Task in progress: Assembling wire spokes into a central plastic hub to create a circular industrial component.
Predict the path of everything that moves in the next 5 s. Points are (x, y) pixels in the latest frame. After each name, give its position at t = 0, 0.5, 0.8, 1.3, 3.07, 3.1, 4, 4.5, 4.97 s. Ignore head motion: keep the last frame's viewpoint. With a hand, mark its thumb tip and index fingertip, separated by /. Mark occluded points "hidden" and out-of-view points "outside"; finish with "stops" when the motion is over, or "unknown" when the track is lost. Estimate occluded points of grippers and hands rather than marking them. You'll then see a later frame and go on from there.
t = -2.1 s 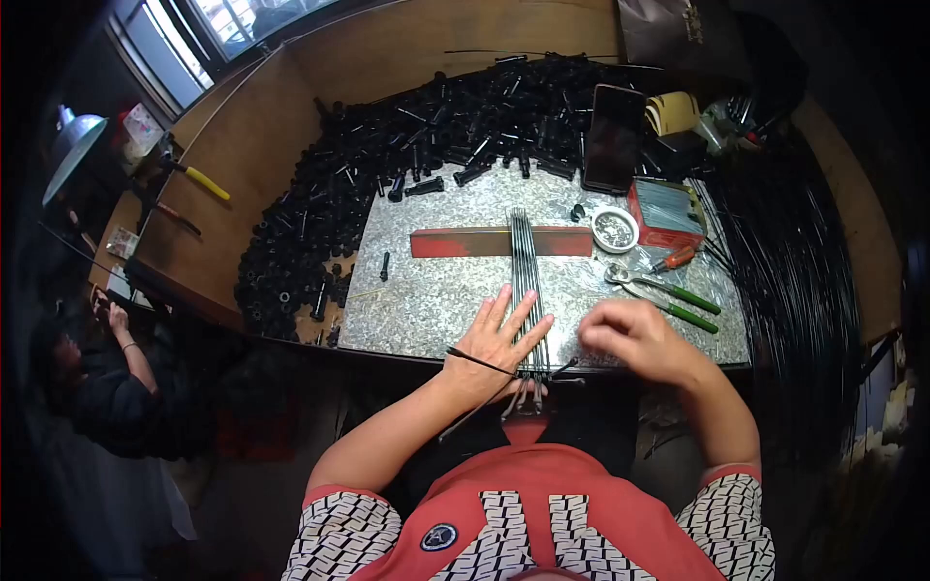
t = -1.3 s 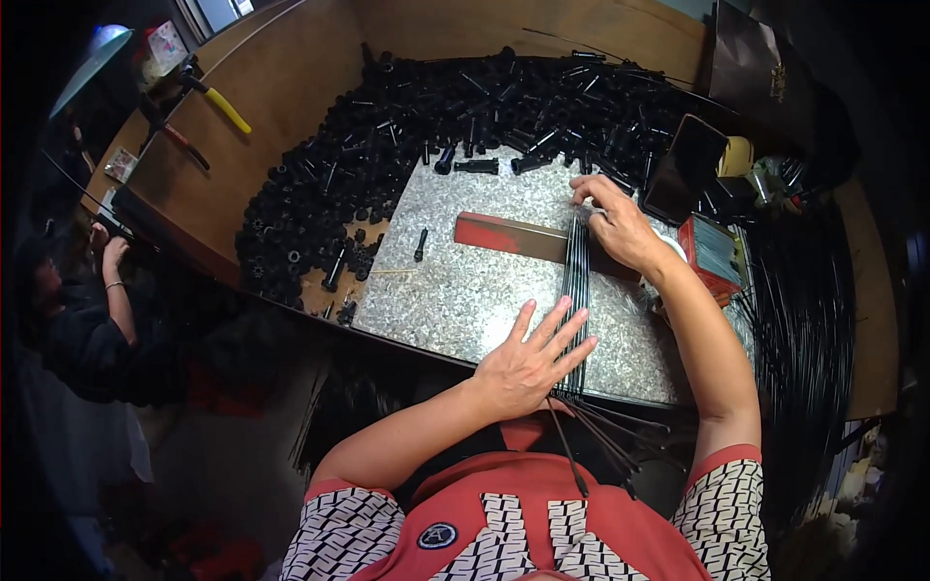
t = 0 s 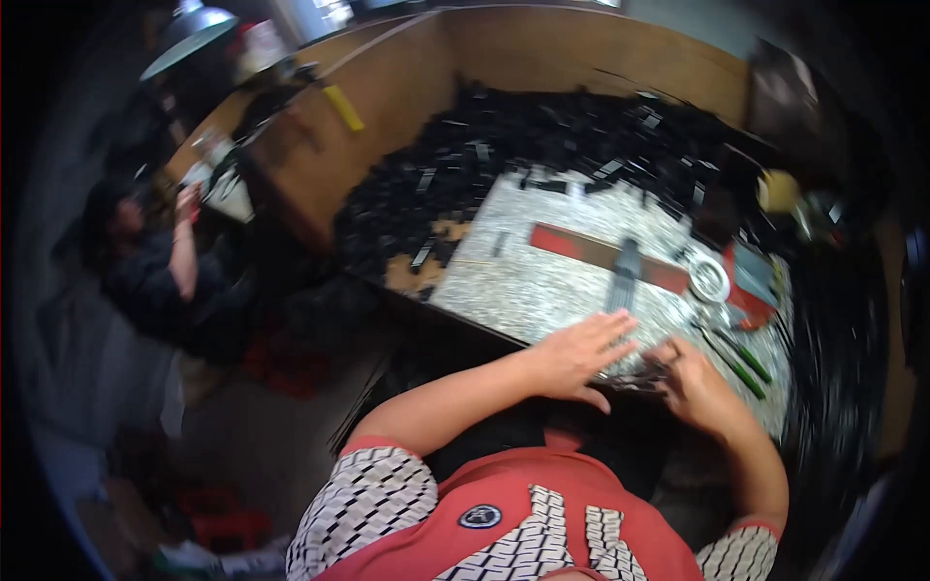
left hand: (606, 406)/(641, 340) (614, 403)/(642, 335) (605, 395)/(640, 336) (608, 379)/(639, 333) (612, 403)/(643, 332) (612, 403)/(643, 333) (600, 370)/(627, 331) (602, 397)/(628, 328) (601, 396)/(629, 328)
right hand: (659, 387)/(655, 360) (614, 405)/(614, 377) (618, 393)/(613, 380) (606, 386)/(602, 374) (779, 289)/(781, 285) (780, 290)/(782, 285) (683, 274)/(672, 254) (672, 269)/(665, 251) (672, 268)/(664, 249)

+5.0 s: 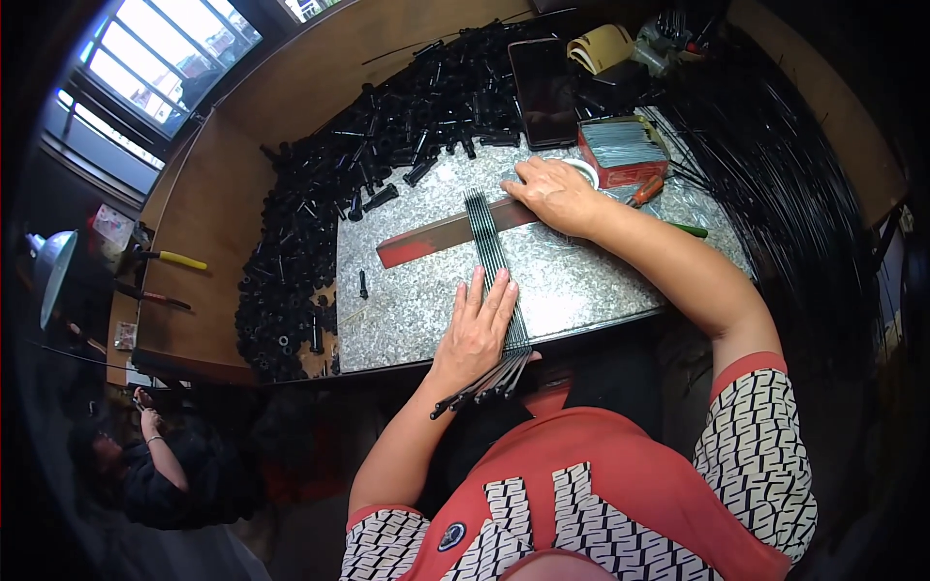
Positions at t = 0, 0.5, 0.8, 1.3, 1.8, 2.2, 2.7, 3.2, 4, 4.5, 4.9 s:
right hand: (525, 195)/(508, 182) (512, 194)/(490, 184) (509, 196)/(489, 186) (589, 130)/(582, 126) (644, 135)/(641, 130) (530, 183)/(509, 172) (520, 188)/(502, 177) (510, 188)/(489, 180) (499, 188)/(481, 181) (505, 190)/(481, 181) (562, 142)/(529, 126)

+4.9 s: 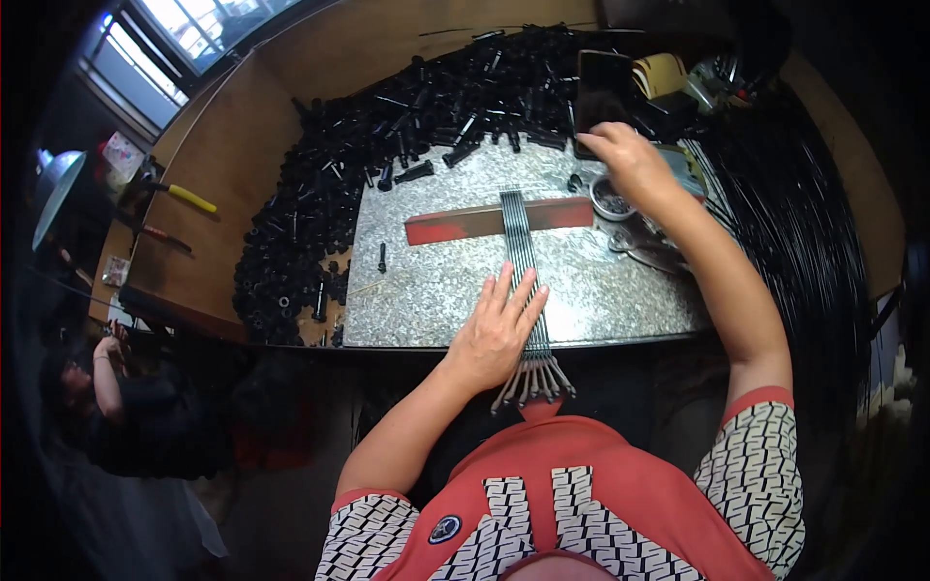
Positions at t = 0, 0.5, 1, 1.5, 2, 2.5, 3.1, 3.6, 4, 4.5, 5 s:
bundle of black wire spokes: (525, 285) (529, 282) (520, 298) (524, 311) (530, 329) (537, 333) (538, 324) (543, 330) (544, 332) (556, 344) (540, 345)
left hand: (526, 334)/(542, 288) (556, 377)/(555, 297) (581, 369)/(591, 342) (565, 340)/(569, 322) (547, 302)/(558, 286) (566, 310)/(569, 293) (566, 316)/(570, 298) (590, 346)/(583, 315) (599, 361)/(593, 318) (559, 364)/(558, 290) (545, 257)/(536, 262)
right hand: (614, 160)/(586, 137) (680, 176)/(676, 175) (682, 171)/(686, 167) (654, 314)/(623, 307) (634, 294)/(594, 276) (643, 297)/(598, 279) (646, 288)/(613, 261) (649, 303)/(616, 297) (588, 356)/(565, 314) (653, 237)/(617, 193) unknown

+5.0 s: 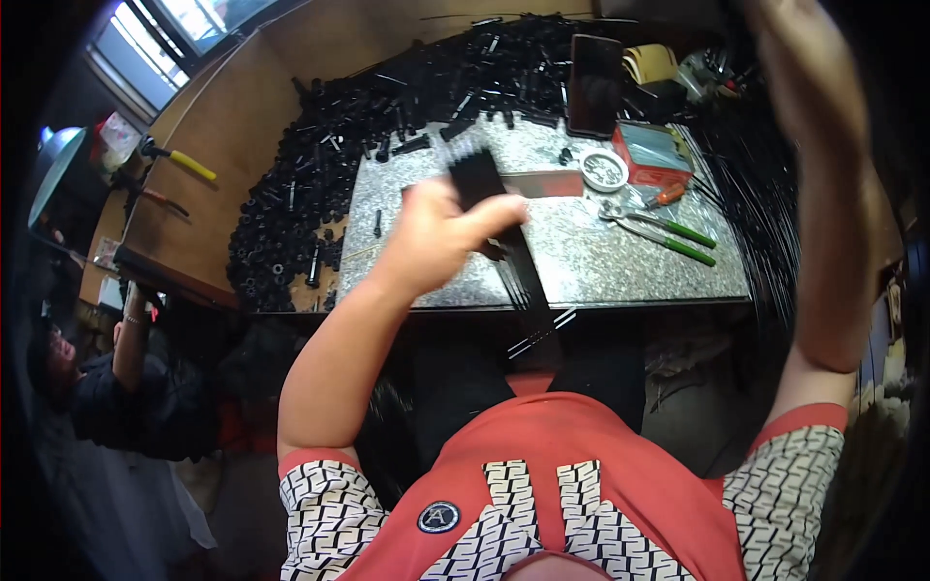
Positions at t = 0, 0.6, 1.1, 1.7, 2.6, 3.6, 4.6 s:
bundle of black wire spokes: (520, 269) (494, 272) (607, 186) (575, 229) (567, 294) (535, 310) (530, 310)
left hand: (521, 201)/(514, 212) (424, 259)/(445, 253) (581, 394)/(592, 378) (462, 295)/(476, 275) (565, 294)/(554, 203) (313, 202)/(294, 189) (312, 205)/(302, 186)

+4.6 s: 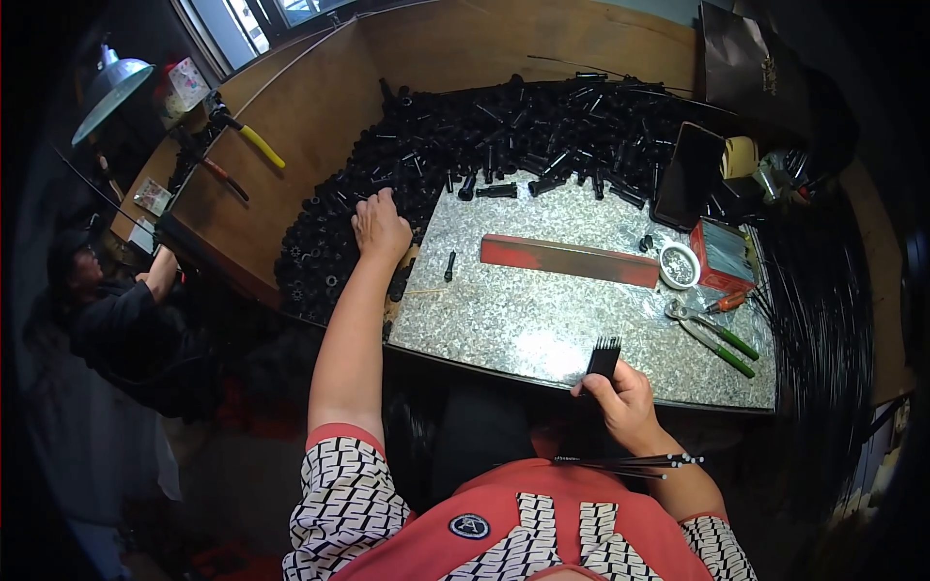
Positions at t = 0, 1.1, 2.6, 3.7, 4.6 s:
left hand: (391, 214)/(386, 192) (420, 209)/(412, 207) (559, 316)/(563, 289) (556, 319)/(565, 291) (555, 339)/(564, 316)
right hand: (589, 375)/(584, 384) (587, 379)/(582, 386) (576, 372)/(568, 380) (571, 369)/(565, 377) (568, 367)/(563, 368)

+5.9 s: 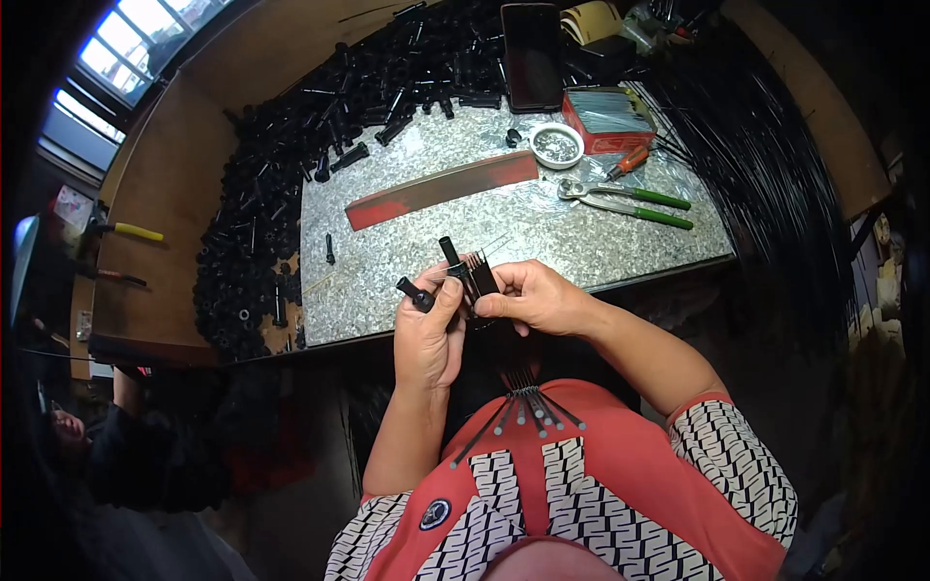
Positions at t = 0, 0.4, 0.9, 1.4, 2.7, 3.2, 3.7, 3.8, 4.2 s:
black plastic runner sleeve: (417, 296) (417, 303) (423, 313) (428, 306) (414, 219) (449, 227) stops
left hand: (454, 279)/(457, 255) (444, 281)/(459, 262) (449, 289)/(466, 266) (464, 283)/(474, 261) (399, 183)/(445, 200) (402, 273)/(444, 229) (443, 276)/(474, 245) (444, 276)/(474, 244) (452, 270)/(489, 246)
right hand: (475, 306)/(490, 313) (476, 302)/(498, 313) (479, 304)/(493, 315) (488, 301)/(475, 312) (476, 305)/(472, 319) (478, 298)/(472, 313) (507, 296)/(512, 297) (518, 288)/(522, 285) (443, 229)/(424, 195)

